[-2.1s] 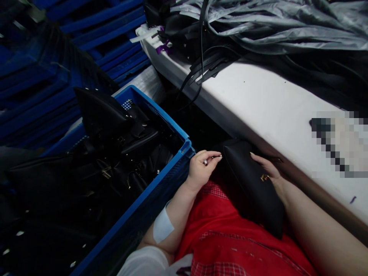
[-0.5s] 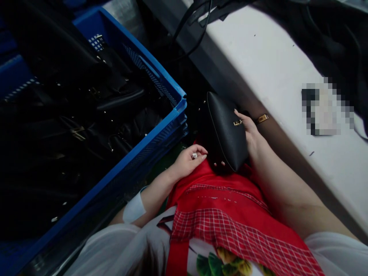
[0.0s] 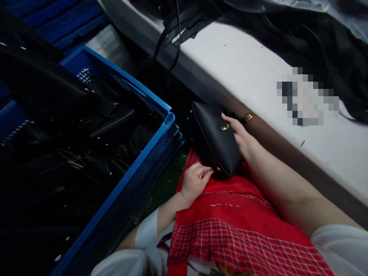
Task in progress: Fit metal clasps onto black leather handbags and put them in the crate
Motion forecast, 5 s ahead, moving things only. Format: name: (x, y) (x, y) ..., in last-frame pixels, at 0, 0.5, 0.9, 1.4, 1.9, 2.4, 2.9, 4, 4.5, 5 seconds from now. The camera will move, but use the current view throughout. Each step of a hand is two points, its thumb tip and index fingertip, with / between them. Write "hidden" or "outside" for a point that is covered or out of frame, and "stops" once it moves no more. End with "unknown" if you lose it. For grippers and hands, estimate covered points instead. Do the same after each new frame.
black leather handbag with gold clasp: (214, 140) (214, 139) (215, 139) (214, 141) (214, 142) (275, 179) (262, 177) (247, 174) (286, 184) (244, 198)
small silvery-white wad of film: (202, 175) (205, 181) (203, 175) (201, 177) (200, 179) (170, 175) hidden hidden hidden hidden
left hand: (212, 171)/(212, 171) (215, 182)/(213, 183) (218, 178)/(216, 175) (219, 174)/(222, 171) (212, 180)/(208, 181) (174, 168)/(173, 159) (166, 135)/(164, 159) (185, 146)/(180, 167) (171, 156)/(174, 150) (194, 168)/(194, 163)
right hand: (221, 117)/(212, 119) (222, 115)/(215, 116) (223, 116)/(215, 117) (222, 117)/(215, 118) (223, 116)/(219, 117) (297, 144)/(278, 130) (230, 200)/(230, 199) (256, 170)/(242, 171) (289, 204)/(292, 205) (225, 194)/(215, 179)

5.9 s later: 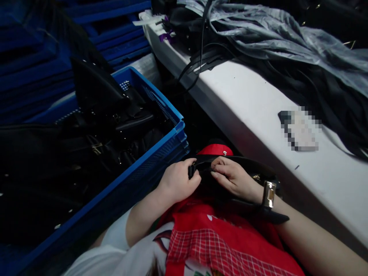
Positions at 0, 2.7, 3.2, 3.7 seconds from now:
black leather handbag with gold clasp: (236, 186) (340, 156) hidden hidden
right hand: (213, 173)/(215, 180) outside unknown

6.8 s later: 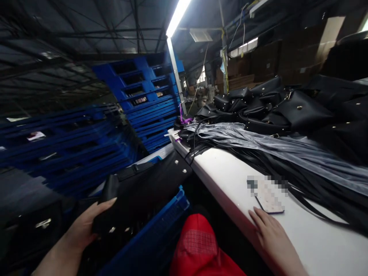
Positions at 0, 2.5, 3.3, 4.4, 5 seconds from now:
black leather handbag with gold clasp: hidden (196, 217) (204, 219) (210, 221) (210, 217)
right hand: (259, 226)/(249, 212) (219, 226)/(230, 239) (213, 222)/(215, 238) (211, 217)/(212, 235) (215, 217)/(219, 236)

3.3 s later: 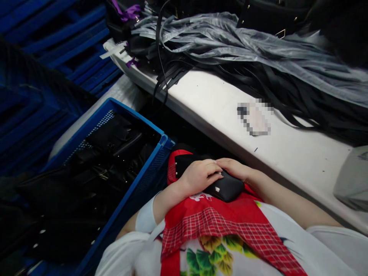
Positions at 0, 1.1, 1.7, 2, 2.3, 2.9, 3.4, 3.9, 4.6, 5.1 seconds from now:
black leather handbag with gold clasp: (213, 178) (215, 175) (215, 175) (214, 174) (212, 174) (229, 177) (227, 175) (228, 172) stops
small silvery-white wad of film: hidden hidden hidden hidden hidden (175, 162) (176, 162) (185, 159) (185, 157) (179, 167)
left hand: (223, 177)/(223, 173) (219, 177)/(216, 176) (209, 175)/(211, 174) (220, 188)/(220, 185) (219, 189)/(218, 188) (187, 163)/(184, 166) (185, 160)/(186, 158) (193, 156)/(192, 156) (195, 153)/(194, 156) (189, 166)/(189, 162)
right hand: (212, 164)/(212, 173) (210, 161)/(210, 173) (213, 159)/(216, 170) (212, 159)/(214, 170) (211, 160)/(213, 170) (247, 171)/(247, 175) (245, 170)/(243, 173) (247, 170)/(246, 172) (249, 170)/(246, 169) (248, 168)/(244, 169)

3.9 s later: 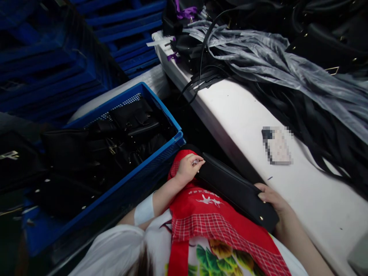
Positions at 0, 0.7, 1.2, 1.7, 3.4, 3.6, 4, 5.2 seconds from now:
black leather handbag with gold clasp: (236, 190) (237, 189) (236, 189) (237, 189) (185, 167) (179, 170) (187, 171) (193, 172)
small silvery-white wad of film: (195, 162) (195, 159) (186, 167) (188, 169) hidden hidden (173, 162) (167, 169)
left hand: (203, 162)/(203, 161) (207, 159)/(204, 162) (197, 170)/(198, 166) (199, 170)/(196, 171) (138, 153)/(141, 148) (155, 148)/(161, 147) (183, 158)/(186, 162) (182, 174)/(179, 176)
right hand: (257, 196)/(253, 197) (258, 196)/(254, 194) (257, 194)/(252, 194) (256, 193)/(252, 194) (185, 144)/(185, 141) (180, 173)/(174, 171) (180, 183)/(189, 191) (184, 186)/(190, 191)

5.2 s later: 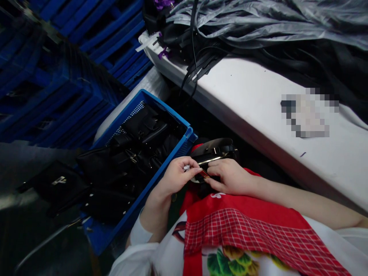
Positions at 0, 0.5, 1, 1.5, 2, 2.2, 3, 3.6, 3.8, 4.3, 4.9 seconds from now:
black leather handbag with gold clasp: (213, 165) (210, 164) (209, 162) (207, 164) (209, 165) (209, 164) (204, 162) (208, 168) (208, 167) stops
small silvery-white wad of film: (186, 167) (192, 178) (201, 184) (181, 177) hidden hidden hidden hidden hidden hidden hidden
left hand: (202, 169)/(199, 172) (203, 176)/(202, 179) (209, 183)/(210, 186) (190, 176)/(191, 180) (203, 175)/(203, 177) (187, 160)/(187, 167) (183, 169)/(177, 168) (181, 165)/(179, 171) (180, 165)/(180, 170) (185, 165)/(185, 169) (185, 165)/(185, 171)
right hand: (207, 181)/(214, 184) (204, 172)/(209, 180) (209, 174)/(217, 180) (210, 166)/(214, 172) (211, 168)/(215, 175) (210, 165)/(213, 176) (185, 167)/(186, 164) (189, 165)/(196, 169) (192, 163)/(199, 167) (192, 167)/(193, 162) (192, 167)/(193, 168)

